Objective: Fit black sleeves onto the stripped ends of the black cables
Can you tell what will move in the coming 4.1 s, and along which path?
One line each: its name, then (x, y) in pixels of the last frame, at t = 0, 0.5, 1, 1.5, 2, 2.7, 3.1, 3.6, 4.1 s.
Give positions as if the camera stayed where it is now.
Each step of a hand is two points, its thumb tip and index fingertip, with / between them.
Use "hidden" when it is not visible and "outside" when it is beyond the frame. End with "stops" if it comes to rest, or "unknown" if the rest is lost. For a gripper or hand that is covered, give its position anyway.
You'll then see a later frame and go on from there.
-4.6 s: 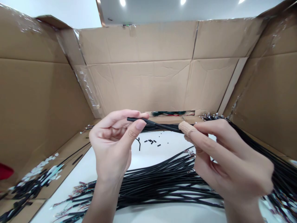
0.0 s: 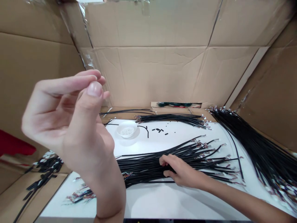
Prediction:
black cable with stripped ends: hidden (159, 170) (169, 148) (186, 136) (204, 130) (234, 133) (242, 139) (246, 143) (237, 142)
right hand: (161, 174)/(160, 167) (155, 182)/(155, 175) (170, 147)/(169, 145) (190, 143)/(195, 139) (195, 132)/(198, 133) (211, 131)/(212, 128) (211, 138)/(211, 135) (212, 139)/(214, 140) (222, 137)/(216, 144)

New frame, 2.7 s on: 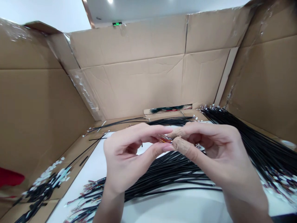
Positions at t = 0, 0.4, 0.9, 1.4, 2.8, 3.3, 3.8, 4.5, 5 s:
black cable with stripped ends: (186, 141) (194, 145) (197, 149) (191, 148) (205, 134) (217, 133) (223, 131) (214, 134) (207, 136)
short black sleeve: hidden hidden hidden hidden hidden hidden (167, 122) (182, 131) (182, 135)
left hand: (174, 144)/(177, 132) (170, 144)/(174, 146) (170, 152)/(170, 148) (170, 148)/(166, 145) (156, 120)/(151, 120) unknown
right hand: (172, 140)/(166, 139) (172, 147)/(168, 146) (175, 148)/(172, 150) (187, 143)/(175, 152) (194, 131)/(187, 135) (199, 130)/(199, 136) (203, 127)/(206, 134) (196, 128)/(197, 140) (193, 130)/(196, 145)

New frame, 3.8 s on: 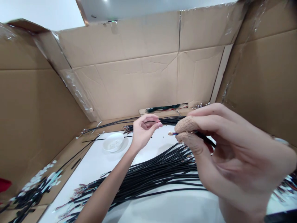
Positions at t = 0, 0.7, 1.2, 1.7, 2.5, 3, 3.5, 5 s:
black cable with stripped ends: (202, 136) (193, 140) (185, 142) (190, 148) (174, 150) (169, 151) (163, 148) (168, 137)
short black sleeve: (157, 123) (163, 136) (159, 142) (157, 142) (151, 143) (152, 141) (158, 141) hidden
left hand: (166, 122)/(160, 118) (166, 138)/(159, 134) (162, 143)/(155, 141) (157, 144)/(151, 143) (153, 141)/(148, 136) (161, 147)/(143, 117) (158, 138)/(147, 137) (149, 130)/(148, 131)
right hand: (184, 131)/(183, 140) (176, 132)/(177, 146) (173, 135)/(173, 152) (180, 141)/(173, 142) unknown

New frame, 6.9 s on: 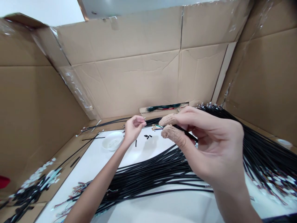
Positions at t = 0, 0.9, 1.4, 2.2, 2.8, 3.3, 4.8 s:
black cable with stripped ends: (187, 133) (185, 131) (184, 137) (178, 138) (178, 141) (179, 144) (179, 147)
short black sleeve: (143, 123) (151, 135) (151, 141) (143, 137) (144, 139) (147, 137) (149, 140)
left hand: (148, 113)/(147, 112) (159, 137)/(158, 135) (163, 145)/(157, 131) (151, 140)/(141, 129) (152, 141)/(147, 139) (155, 141)/(146, 133) (153, 136)/(143, 137)
right hand: (167, 129)/(161, 136) (169, 133)/(165, 133) (167, 137)/(162, 136) (173, 137)/(168, 137) (174, 140)/(161, 142) (169, 136)/(161, 144) (166, 146)/(162, 154)

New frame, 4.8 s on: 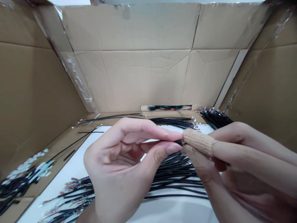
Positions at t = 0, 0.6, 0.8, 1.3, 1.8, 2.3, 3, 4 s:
black cable with stripped ends: (211, 155) (193, 147) (191, 141) (197, 140) (176, 136) (169, 131) (171, 128) (187, 132)
short black sleeve: hidden hidden hidden (186, 135) (172, 132) (152, 122) (154, 120) (182, 130)
short black sleeve: (176, 143) (179, 145) (177, 142) (172, 138) (157, 122) (132, 109) (137, 110) (167, 125)
left hand: (175, 138)/(174, 139) (171, 140)/(175, 132) (166, 137)/(175, 130) (184, 147)/(184, 130) (171, 128)/(170, 123) (149, 112)/(140, 110) (151, 112)/(150, 108) (183, 130)/(182, 129)
right hand: (190, 152)/(189, 161) (185, 146)/(169, 137) (197, 147)/(168, 128) (188, 137)/(204, 88) (168, 142)/(179, 93) (174, 137)/(172, 142) (191, 134)/(179, 138) (182, 137)/(184, 137)

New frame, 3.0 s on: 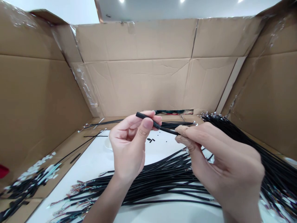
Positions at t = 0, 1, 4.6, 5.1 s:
black cable with stripped ends: (171, 131) (185, 135) hidden hidden
black cable with stripped ends: hidden hidden (153, 169) (157, 161)
short black sleeve: (156, 125) (180, 133) hidden hidden
short black sleeve: (142, 116) (167, 128) hidden hidden
left hand: (154, 118)/(153, 114) (181, 133)/(181, 132) unknown
right hand: (189, 137)/(178, 140) (182, 140)/(183, 139) (148, 185)/(147, 176) (151, 170)/(149, 161)

